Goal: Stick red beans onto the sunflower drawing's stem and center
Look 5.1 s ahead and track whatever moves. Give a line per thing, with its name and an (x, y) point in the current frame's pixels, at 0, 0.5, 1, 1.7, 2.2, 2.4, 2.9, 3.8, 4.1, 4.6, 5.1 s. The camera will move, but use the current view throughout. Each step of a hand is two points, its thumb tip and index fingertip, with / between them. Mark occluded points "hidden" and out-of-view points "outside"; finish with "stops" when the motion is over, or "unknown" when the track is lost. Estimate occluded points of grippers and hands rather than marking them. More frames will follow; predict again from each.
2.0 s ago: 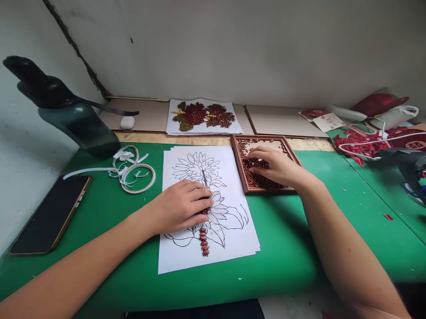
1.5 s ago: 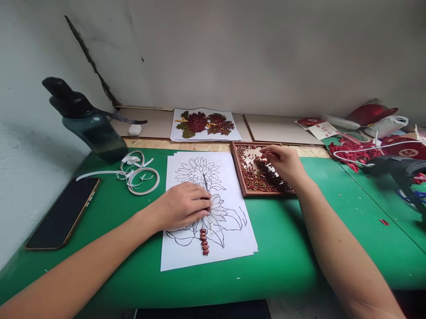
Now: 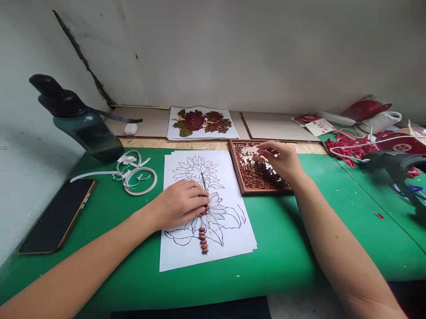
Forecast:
right hand: (260, 150)/(256, 150) (251, 160)/(250, 162) (251, 158)/(249, 162) (254, 156)/(251, 159) (255, 157)/(251, 161) (253, 157)/(250, 162) (252, 157)/(251, 162) (250, 156)/(249, 159) (248, 158)/(246, 161) (250, 157)/(249, 161) (235, 165)/(233, 170)

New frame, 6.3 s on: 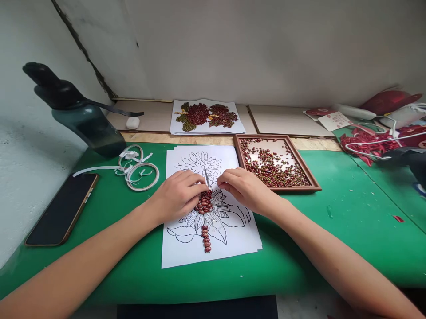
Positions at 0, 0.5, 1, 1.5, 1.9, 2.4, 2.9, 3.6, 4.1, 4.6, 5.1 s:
right hand: (222, 183)/(221, 188) (218, 185)/(214, 190) (213, 186)/(211, 190) (215, 184)/(210, 188) (216, 184)/(209, 188) (217, 182)/(211, 188) (222, 179)/(215, 182) (219, 181)/(214, 183) (213, 186)/(210, 188) stops

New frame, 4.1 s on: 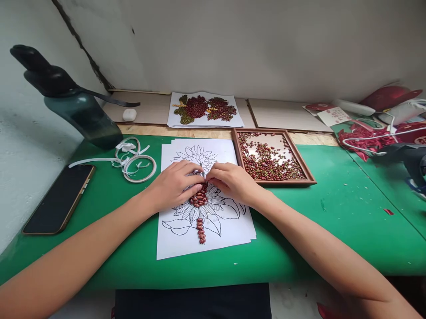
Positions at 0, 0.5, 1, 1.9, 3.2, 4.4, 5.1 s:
right hand: (210, 178)/(207, 181) (209, 180)/(205, 182) (210, 179)/(205, 182) (216, 173)/(207, 173) (217, 176)/(208, 176) (257, 155)/(255, 157) (256, 162)/(255, 162)

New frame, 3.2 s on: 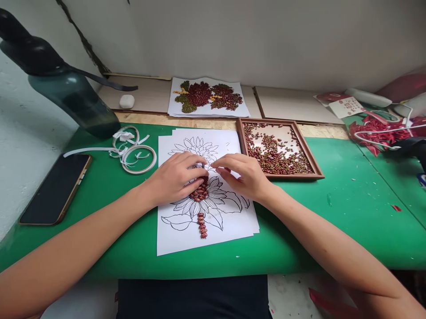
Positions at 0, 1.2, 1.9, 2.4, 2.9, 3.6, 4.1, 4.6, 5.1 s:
right hand: (221, 168)/(212, 169) (264, 147)/(262, 149) (262, 155)/(261, 155) (261, 156)/(262, 156) (257, 152)/(254, 154) (255, 162)/(251, 154) (275, 149)/(268, 152) (275, 154)/(277, 148) (275, 166)/(268, 157)

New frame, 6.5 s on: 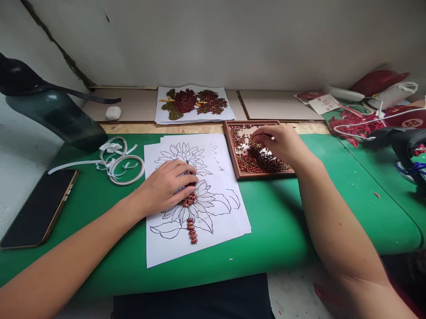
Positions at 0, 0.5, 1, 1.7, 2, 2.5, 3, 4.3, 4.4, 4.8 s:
left hand: (192, 187)/(198, 183) (192, 187)/(198, 183) (191, 184)/(198, 178) (193, 192)/(199, 186) (194, 195)/(200, 187) (189, 182)/(197, 178) (185, 179)/(192, 180) (187, 185)/(197, 188) (188, 187)/(198, 190) (182, 179)/(193, 181)
right hand: (258, 138)/(249, 141) (258, 138)/(245, 138) (255, 149)/(252, 148) (254, 150)/(252, 150) (260, 150)/(257, 154) (260, 142)/(258, 144) (203, 176)/(202, 181) (204, 175)/(200, 179) (205, 174)/(200, 178) (203, 188)/(197, 190)

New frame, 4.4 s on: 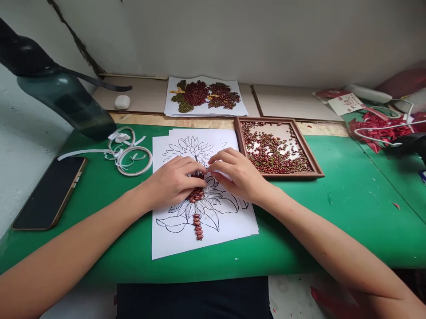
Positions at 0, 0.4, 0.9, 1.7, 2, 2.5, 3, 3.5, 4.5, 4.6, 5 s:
left hand: (196, 183)/(206, 187) (190, 175)/(202, 177) (199, 183)/(203, 179) (200, 184)/(205, 182) (199, 184)/(204, 183) (204, 203)/(215, 181) (205, 225)/(219, 186) (220, 286)/(246, 238) (220, 251)/(235, 234) (218, 249)/(233, 230) (223, 246)/(237, 215)
right hand: (215, 171)/(209, 174) (211, 186)/(205, 186) (211, 187)/(208, 189) (210, 185)/(210, 188) (209, 186)/(208, 188) (238, 152)/(235, 157) (269, 140)/(264, 141) (262, 158)/(262, 152) (272, 137)/(272, 139) (271, 137)/(274, 139) (275, 134)/(269, 136)

